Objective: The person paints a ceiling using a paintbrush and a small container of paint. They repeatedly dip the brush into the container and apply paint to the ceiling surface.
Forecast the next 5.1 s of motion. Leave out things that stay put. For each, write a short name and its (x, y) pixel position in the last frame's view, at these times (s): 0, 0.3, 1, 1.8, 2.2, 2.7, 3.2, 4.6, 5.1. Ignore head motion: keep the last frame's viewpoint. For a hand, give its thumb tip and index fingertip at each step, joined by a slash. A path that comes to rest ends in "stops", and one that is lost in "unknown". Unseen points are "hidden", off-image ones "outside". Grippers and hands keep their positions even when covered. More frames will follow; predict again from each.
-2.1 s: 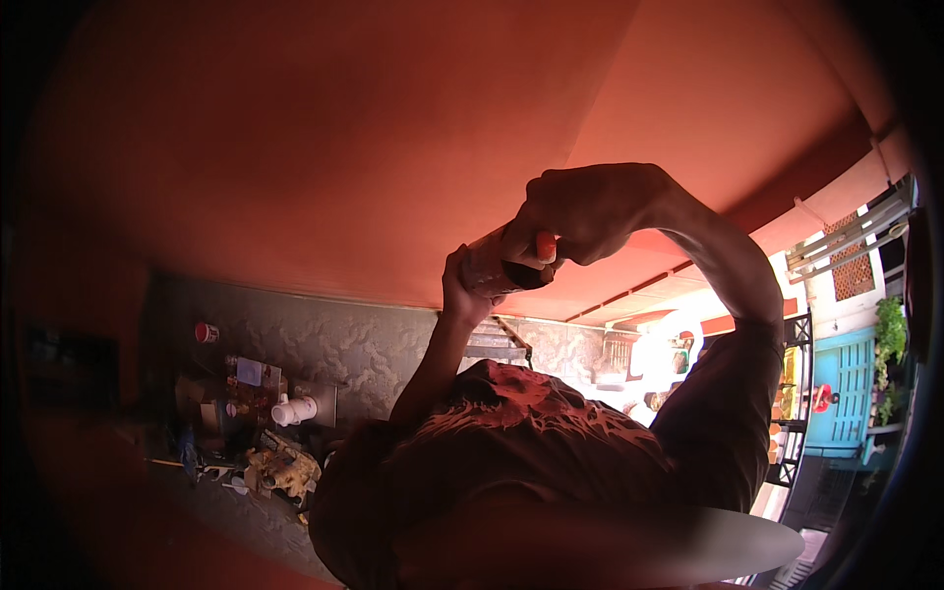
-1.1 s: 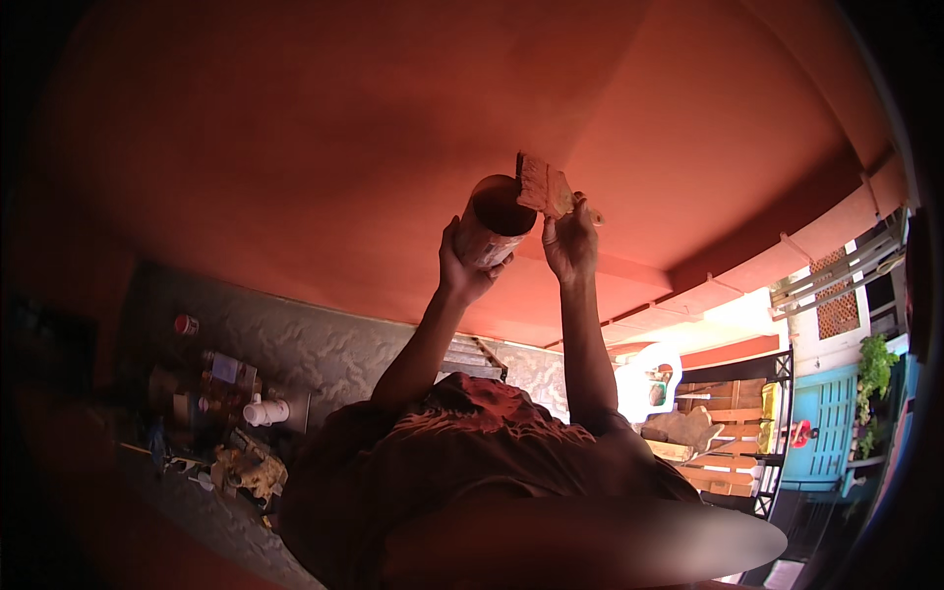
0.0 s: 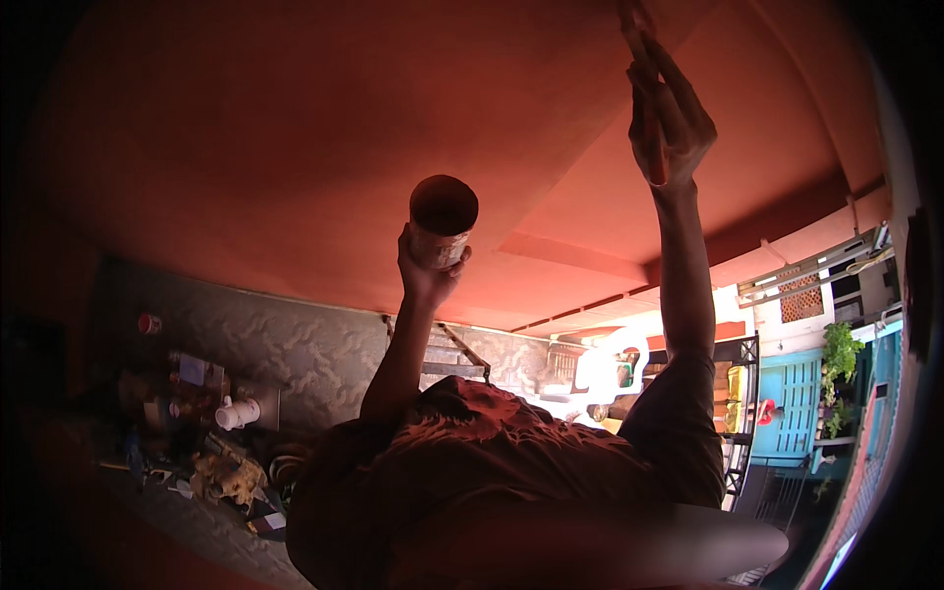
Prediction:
small paint container: (443, 220) (407, 226) (395, 234) (393, 236) (383, 248) (371, 262) (391, 265) (410, 266) (396, 266)
paintbrush: (646, 81) (495, 168) (506, 139) (508, 133) outside (537, 97) (578, 194) hidden (652, 109)
left hand: (408, 222)/(447, 215) (379, 231)/(416, 221) (367, 242)/(400, 229) (362, 245)/(399, 231) (353, 256)/(389, 239) (346, 271)/(383, 256) (364, 268)/(410, 261) (392, 272)/(436, 263) (374, 273)/(417, 265)
right hand: (623, 77)/(619, 61) (501, 186)/(500, 178) (514, 160)/(505, 149) (519, 137)/(503, 126) outside (545, 107)/(527, 96) (566, 216)/(570, 215) (787, 40)/(791, 26) (654, 113)/(645, 106)

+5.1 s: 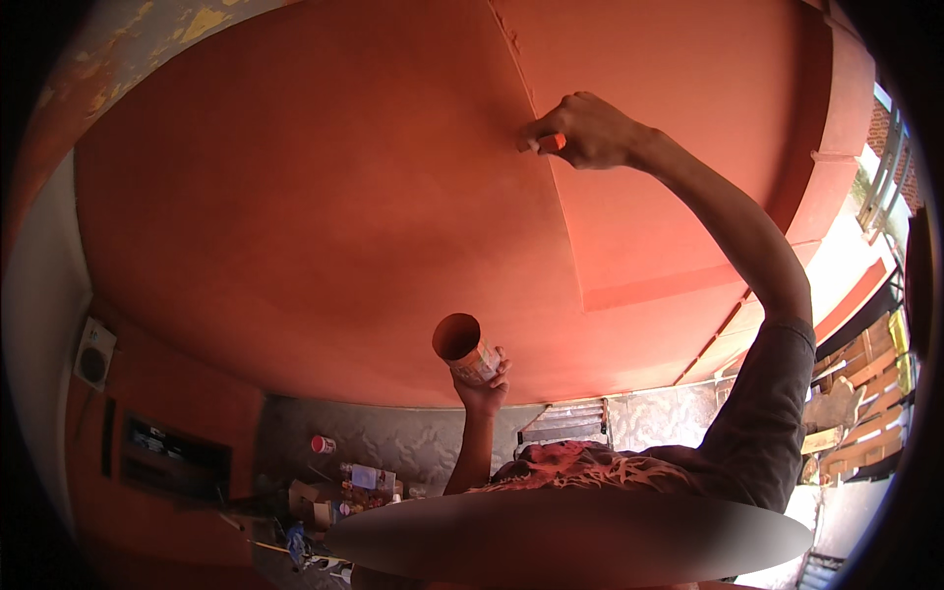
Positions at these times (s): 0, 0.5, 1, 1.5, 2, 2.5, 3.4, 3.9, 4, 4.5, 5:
small paint container: (466, 348) (461, 357) (456, 361) (456, 372) (455, 406) (450, 403) (442, 372) stops
paintbrush: (540, 143) (523, 72) (501, 72) (535, 162) (573, 253) (588, 188) (526, 194) (529, 164) (541, 174) (534, 240) (522, 229)
left hand: (451, 357)/(482, 343) (449, 365)/(477, 349) (446, 369)/(472, 351) (446, 380)/(470, 361) (448, 411)/(468, 388) (447, 406)/(464, 384) (439, 376)/(463, 356) (439, 385)/(461, 365) (439, 386)/(461, 364) stops
right hand: (543, 145)/(532, 146) (530, 82)/(523, 78) (513, 98)/(503, 94) (543, 171)/(532, 167) (576, 271)/(574, 268) (571, 189)/(568, 185) (532, 206)/(528, 207) (534, 180)/(529, 176) (529, 165)/(522, 159) (545, 244)/(535, 245) (527, 247)/(521, 245)

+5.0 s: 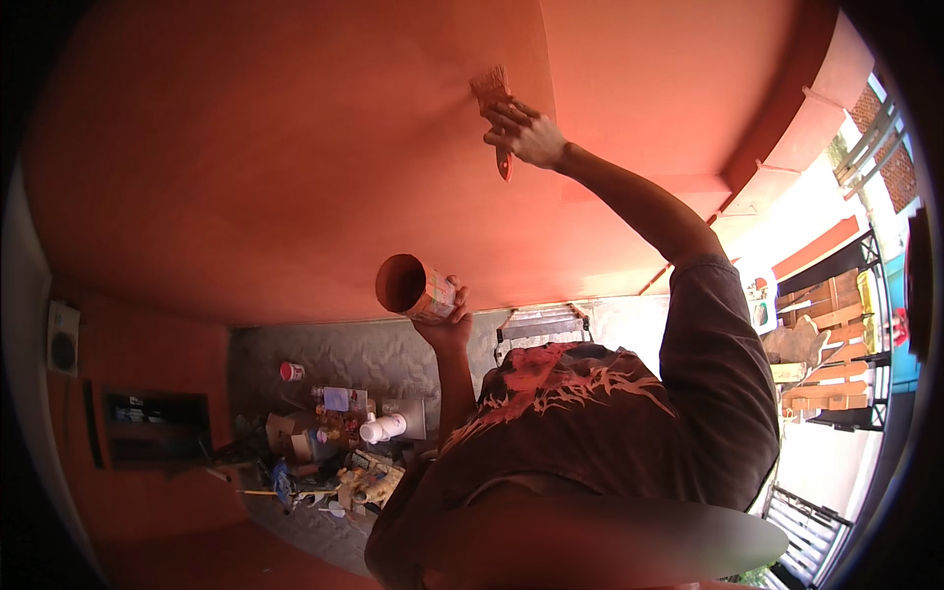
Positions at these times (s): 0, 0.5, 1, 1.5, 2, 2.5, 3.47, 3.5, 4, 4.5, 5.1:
small paint container: (415, 289) (427, 281) (456, 265) (476, 273) (495, 289) (503, 265) (525, 258) (523, 256) (524, 256) (540, 256) (519, 253)
paintbrush: (497, 117) (521, 165) (477, 200) (469, 252) (481, 263) (494, 234) (491, 222) (487, 221) (513, 237) (524, 234) (536, 199)
left hand: (411, 296)/(434, 268) (413, 288)/(443, 270) (430, 268)/(469, 256) (436, 273)/(471, 253) (451, 269)/(479, 256) (458, 254)/(492, 231) (475, 256)/(511, 238) (472, 258)/(509, 238) (475, 255)/(510, 233) (488, 253)/(523, 236) (472, 255)/(503, 239)
right hand: (503, 137)/(497, 134) (516, 163)/(518, 159) (508, 168)/(499, 172) (461, 256)/(462, 246) (468, 281)/(471, 271) (482, 250)/(482, 238) (481, 238)/(479, 238) (477, 241)/(478, 240) (508, 250)/(516, 251) (526, 248)/(526, 248) (553, 181)/(559, 175)

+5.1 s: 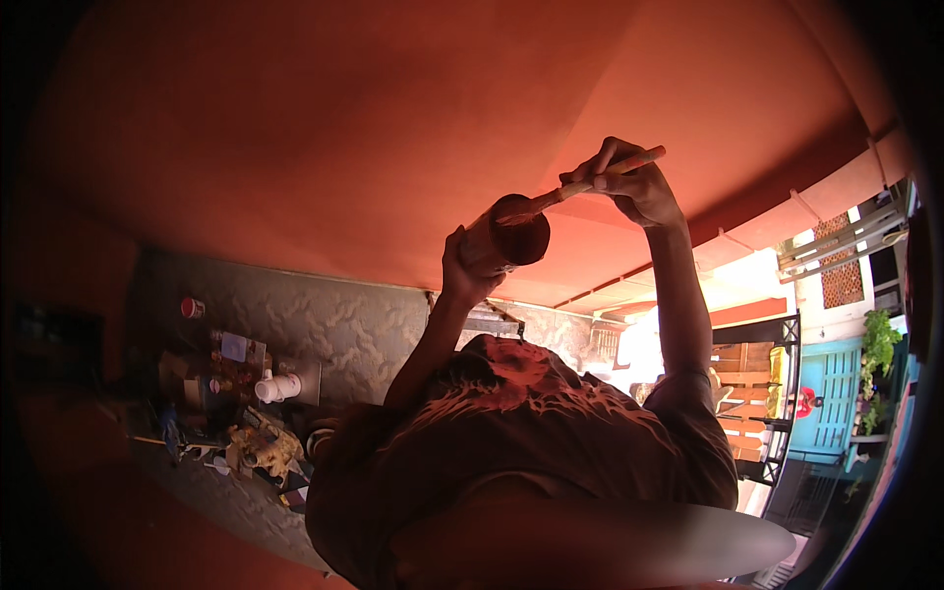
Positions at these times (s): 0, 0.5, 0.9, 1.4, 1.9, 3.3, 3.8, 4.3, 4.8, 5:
small paint container: (503, 236) (501, 237) (500, 228) (491, 238) (469, 263) (438, 269) (435, 273) (427, 281) (422, 296) (412, 298)
paintbrush: (572, 189) (569, 194) (564, 192) (535, 225) (520, 238) (548, 201) (616, 144) (533, 178) (523, 177) (509, 178)
left hand: (456, 224)/(489, 218) (460, 223)/(502, 221) (464, 222)/(507, 220) (453, 233)/(497, 234) (430, 257)/(472, 250) (416, 264)/(453, 254) (417, 273)/(447, 262) (409, 282)/(440, 271) (399, 297)/(433, 283) (395, 301)/(423, 286)
right hand: (596, 179)/(601, 175) (616, 203)/(607, 199) (609, 210)/(594, 206) (572, 232)/(559, 229) (556, 238)/(542, 236) (548, 206)/(540, 193) (599, 133)/(598, 117) (541, 186)/(526, 172) (527, 180)/(514, 165) (516, 183)/(504, 173)

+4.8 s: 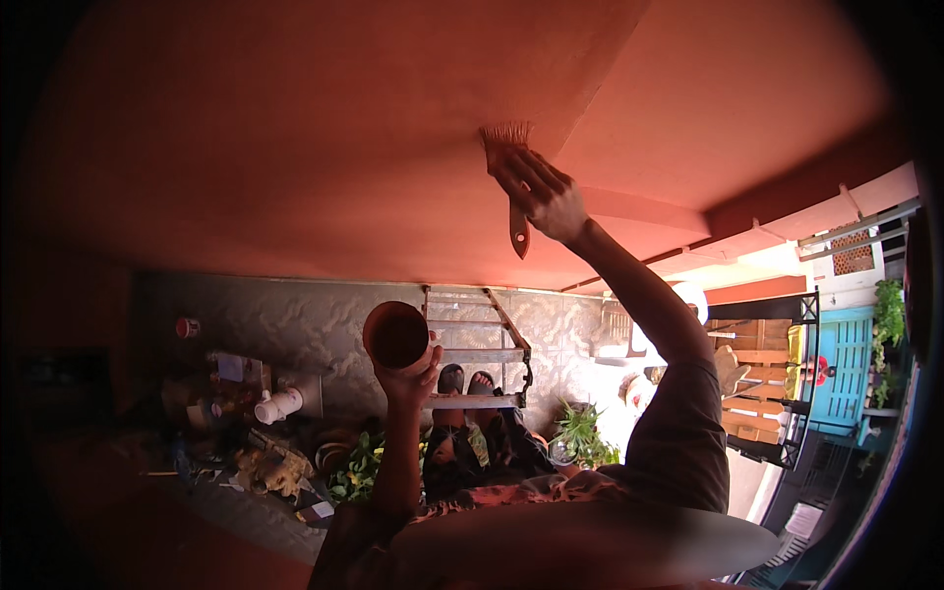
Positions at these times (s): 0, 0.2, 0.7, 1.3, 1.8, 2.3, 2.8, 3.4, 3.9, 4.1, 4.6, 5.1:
small paint container: (398, 339) (386, 344) (391, 341) (381, 339) (381, 343) (378, 347) (379, 342) (351, 349) (335, 346) (331, 356) (315, 378) (309, 387)
paintbrush: (513, 180) (494, 180) (487, 146) (539, 30) outside (440, 142) outside hidden outside (425, 7) (419, 166) (415, 30)
left hand: (371, 343)/(411, 321) (366, 350)/(398, 326) (368, 343)/(406, 322) (361, 343)/(392, 320) (352, 345)/(393, 321) (348, 349)/(386, 324) (348, 342)/(385, 318) (333, 354)/(360, 328) (312, 361)/(336, 328) (303, 365)/(337, 330) (298, 383)/(315, 351) (295, 394)/(307, 361)
right hand: (519, 182)/(499, 164) (505, 186)/(487, 174) (494, 145)/(473, 130) (524, 26)/outside outside (455, 136)/(428, 130) outside unknown

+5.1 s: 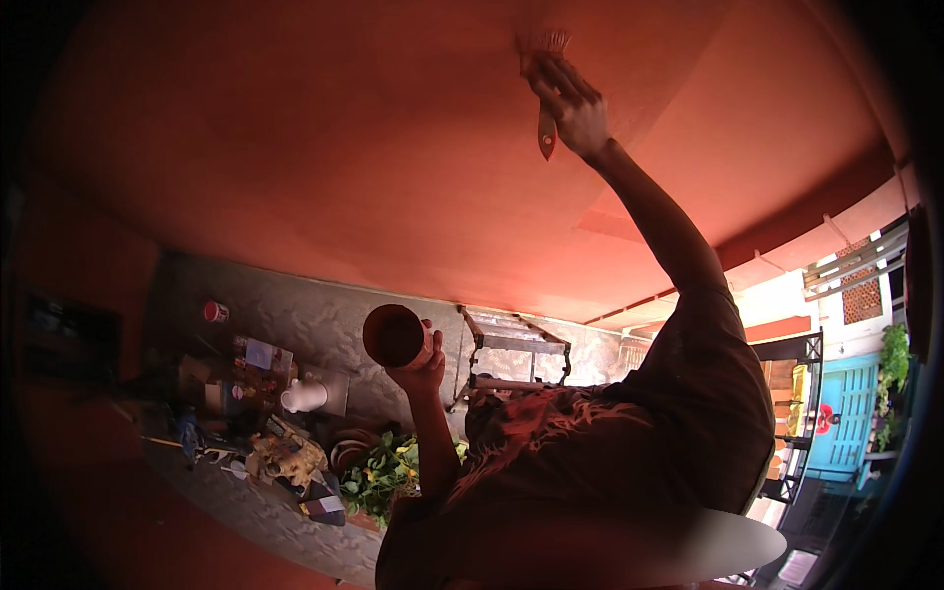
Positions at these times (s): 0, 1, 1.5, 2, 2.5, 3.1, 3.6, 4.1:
small paint container: (398, 338) (450, 273) (445, 287) (427, 311) (421, 337) (412, 329) (418, 326) (416, 339)
paintbrush: (546, 88) (620, 183) (747, 5) (634, 157) (678, 143) (587, 212) (560, 199) (613, 179)
left hand: (384, 342)/(402, 315) (434, 275)/(470, 261) (430, 290)/(467, 274) (412, 319)/(447, 296) (408, 336)/(439, 308) (402, 330)/(430, 307) (407, 318)/(434, 299) (406, 332)/(430, 313)
right hand: (552, 92)/(534, 76) (622, 190)/(615, 176) (735, 16)/outside (635, 167)/(629, 149) (666, 127)/(661, 109) (589, 219)/(577, 207) (557, 206)/(550, 190) (576, 153)/(573, 142)

